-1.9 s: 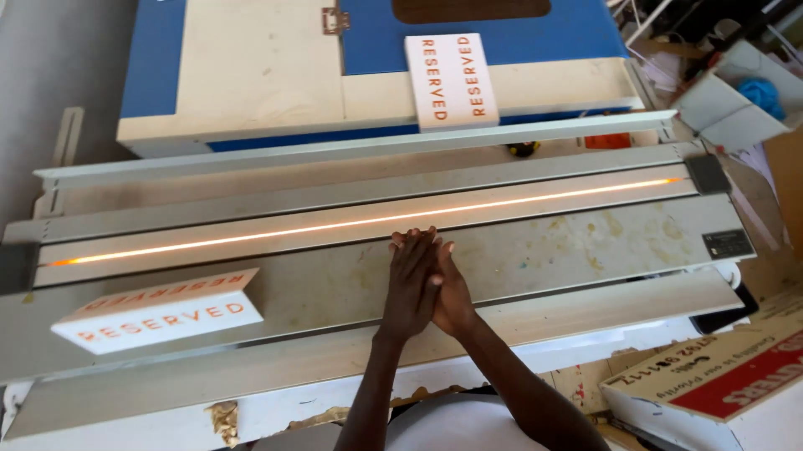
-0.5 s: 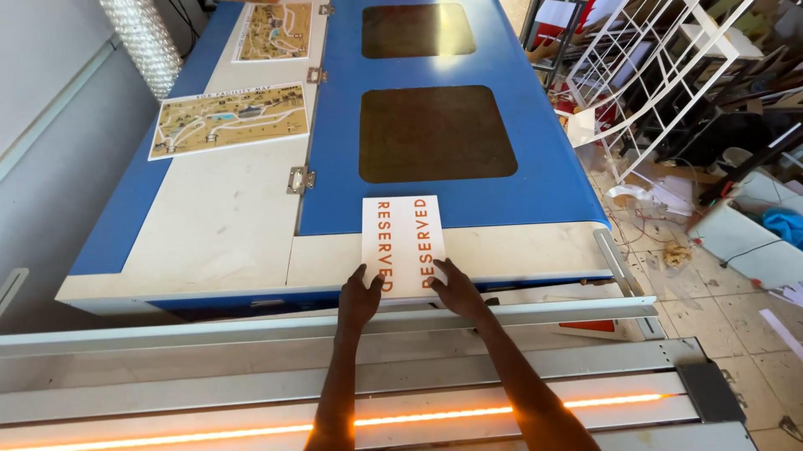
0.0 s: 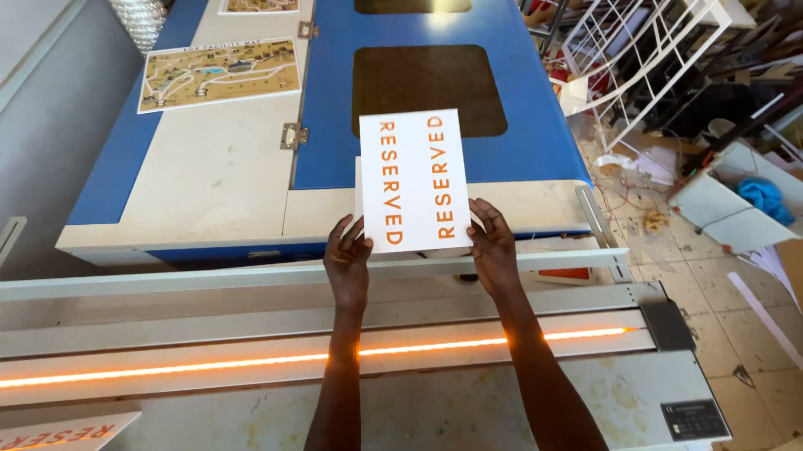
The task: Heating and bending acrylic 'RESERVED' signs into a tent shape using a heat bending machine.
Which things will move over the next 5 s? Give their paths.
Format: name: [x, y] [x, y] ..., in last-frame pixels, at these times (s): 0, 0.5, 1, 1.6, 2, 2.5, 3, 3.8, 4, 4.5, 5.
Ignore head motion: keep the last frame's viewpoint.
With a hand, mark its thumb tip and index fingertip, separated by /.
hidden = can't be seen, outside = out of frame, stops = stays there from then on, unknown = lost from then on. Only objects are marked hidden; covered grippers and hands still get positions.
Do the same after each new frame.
flat white RESERVED acrylic sheet: [415, 180] [479, 261] [498, 295] [521, 303] [517, 345] [572, 295] [462, 184] [431, 187] [431, 184] [471, 221] [501, 326]
flat white RESERVED acrylic sheet: hidden [393, 214] [393, 214] [393, 214] [393, 214] [393, 214] [393, 214] [372, 199] [366, 194] [361, 231] [446, 351]
left hand: [369, 243]/[352, 218] [361, 333]/[374, 301] [427, 385]/[424, 349] [463, 413]/[436, 362] outside/[561, 394] [419, 383]/[391, 357] [371, 241]/[355, 231] [361, 218]/[352, 217] [358, 206]/[353, 207] [318, 277]/[326, 252] [408, 408]/[414, 372]
right hand: [468, 228]/[475, 202] [527, 322]/[513, 298] [530, 374]/[517, 347] [561, 399]/[553, 353] [559, 421]/[544, 379] [579, 363]/[579, 338] [460, 223]/[467, 218] [431, 207]/[437, 208] [435, 209]/[440, 210] [491, 267]/[493, 258] [532, 360]/[523, 345]

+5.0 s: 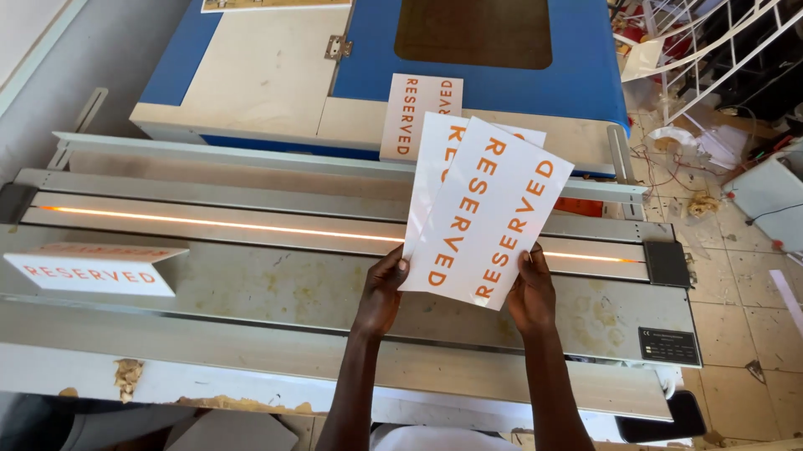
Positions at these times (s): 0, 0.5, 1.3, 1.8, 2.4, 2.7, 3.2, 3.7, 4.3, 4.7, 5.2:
tent-folded white RESERVED sign: [94, 268] [94, 268] [94, 268] [94, 268] [94, 268] [94, 268] [94, 268] [112, 275] [49, 285] [89, 290] [66, 295]
flat white RESERVED acrylic sheet: [502, 215] [465, 253] [453, 263] [314, 312] [236, 389] [225, 408] [108, 369] [55, 339] [80, 317] [135, 291] [128, 291]
flat white RESERVED acrylic sheet: [445, 204] [471, 261] [405, 292] [227, 374] outside outside outside outside outside outside outside
left hand: [407, 260]/[418, 236] [398, 301]/[400, 283] [374, 329]/[372, 315] [253, 395]/[268, 380] outside/[199, 450] outside outside/[54, 437] outside outside [67, 338]/[77, 330] [60, 336]/[54, 333]
right hand: [525, 251]/[520, 240] [514, 286]/[511, 265] [460, 296]/[449, 289] [335, 317]/[329, 300] [284, 389]/[267, 367] [269, 408]/[254, 383] [202, 329]/[199, 308] [128, 281]/[145, 270] [93, 279]/[98, 273] [142, 296]/[132, 303] [110, 302]/[109, 312]

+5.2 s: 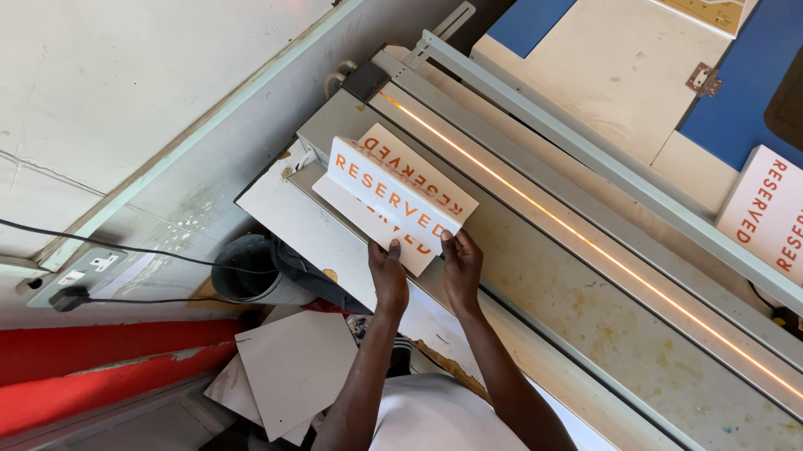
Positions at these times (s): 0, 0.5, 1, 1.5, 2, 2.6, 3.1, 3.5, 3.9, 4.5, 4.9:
flat white RESERVED acrylic sheet: [768, 213] [768, 213] [768, 213] [768, 213] [768, 213] [787, 216] outside outside [691, 296] [442, 246] [297, 261]
left hand: [398, 240]/[377, 226] [417, 257]/[377, 244] [424, 260]/[373, 241] [734, 410]/[771, 375] outside [752, 215]/[727, 202] outside outside [636, 340]/[629, 311] [425, 323]/[410, 294] [307, 330]/[292, 306]
right hand: [446, 233]/[437, 240] [449, 249]/[446, 232] [464, 254]/[464, 236] [764, 373]/[704, 310] outside outside outside outside [778, 343]/[747, 314] [548, 291]/[518, 274] [437, 248]/[434, 251]

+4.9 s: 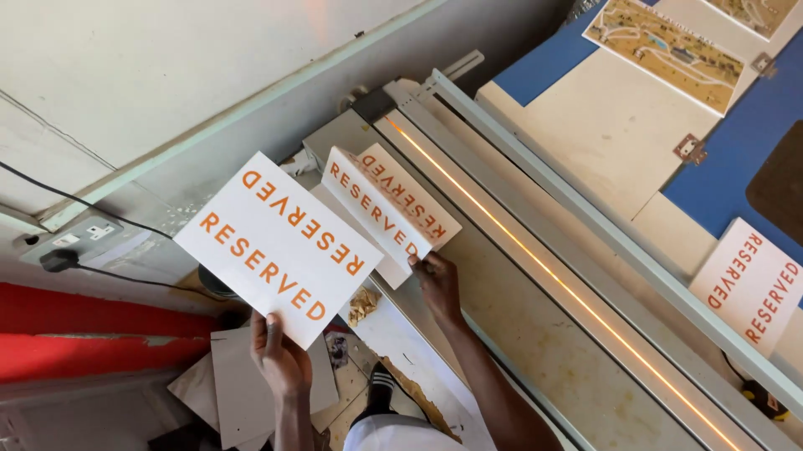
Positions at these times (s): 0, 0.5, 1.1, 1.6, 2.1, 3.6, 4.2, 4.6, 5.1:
tent-folded white RESERVED sign: [376, 210] [435, 170] [385, 198] [364, 209] stops
flat white RESERVED acrylic sheet: [279, 248] [355, 205] [375, 216] [371, 221] stops
flat white RESERVED acrylic sheet: [750, 286] [750, 286] [750, 286] [750, 286] [750, 286] [746, 406] outside [709, 448] [720, 447]
left hand: [275, 311]/[266, 288] [348, 255]/[340, 239] [386, 260]/[350, 250] [412, 263]/[400, 248] [730, 315]/[739, 296] [680, 374]/[688, 350] [708, 381]/[744, 375] [643, 406]/[684, 394] outside
right hand: [409, 255]/[408, 259] [467, 238]/[468, 223] [423, 249]/[414, 253] [483, 276]/[475, 268] [790, 371]/[796, 361] outside outside outside outside

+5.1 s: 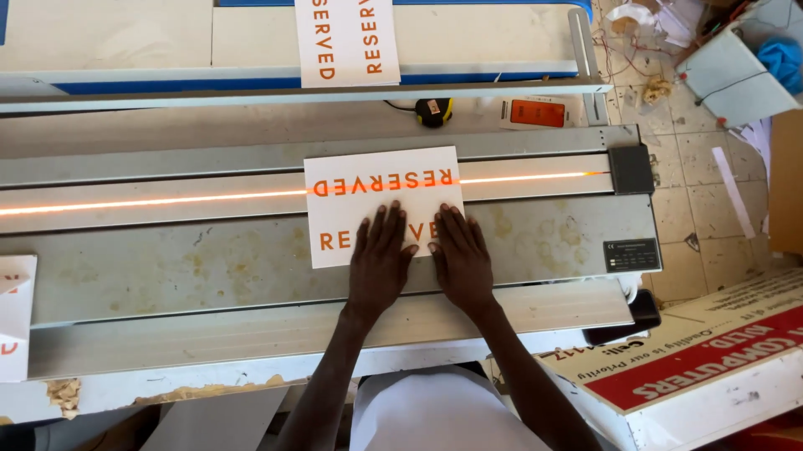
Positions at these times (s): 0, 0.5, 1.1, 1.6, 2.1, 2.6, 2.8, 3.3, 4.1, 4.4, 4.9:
flat white RESERVED acrylic sheet: [384, 205] [382, 206] [397, 187] [401, 186] [414, 181] [438, 176] [441, 177] [444, 177] stops
left hand: [417, 246]/[403, 215] [331, 244]/[314, 230] [348, 240]/[333, 221] [358, 242]/[339, 221] [373, 240]/[357, 216] [392, 240]/[380, 216] stops
right hand: [432, 245]/[437, 216] [466, 219]/[464, 211] [476, 211]/[475, 200] [480, 211]/[481, 197] [499, 204]/[499, 189] [525, 203]/[522, 187] [527, 202]/[524, 188] [526, 204]/[526, 191] [527, 207]/[519, 196] stops

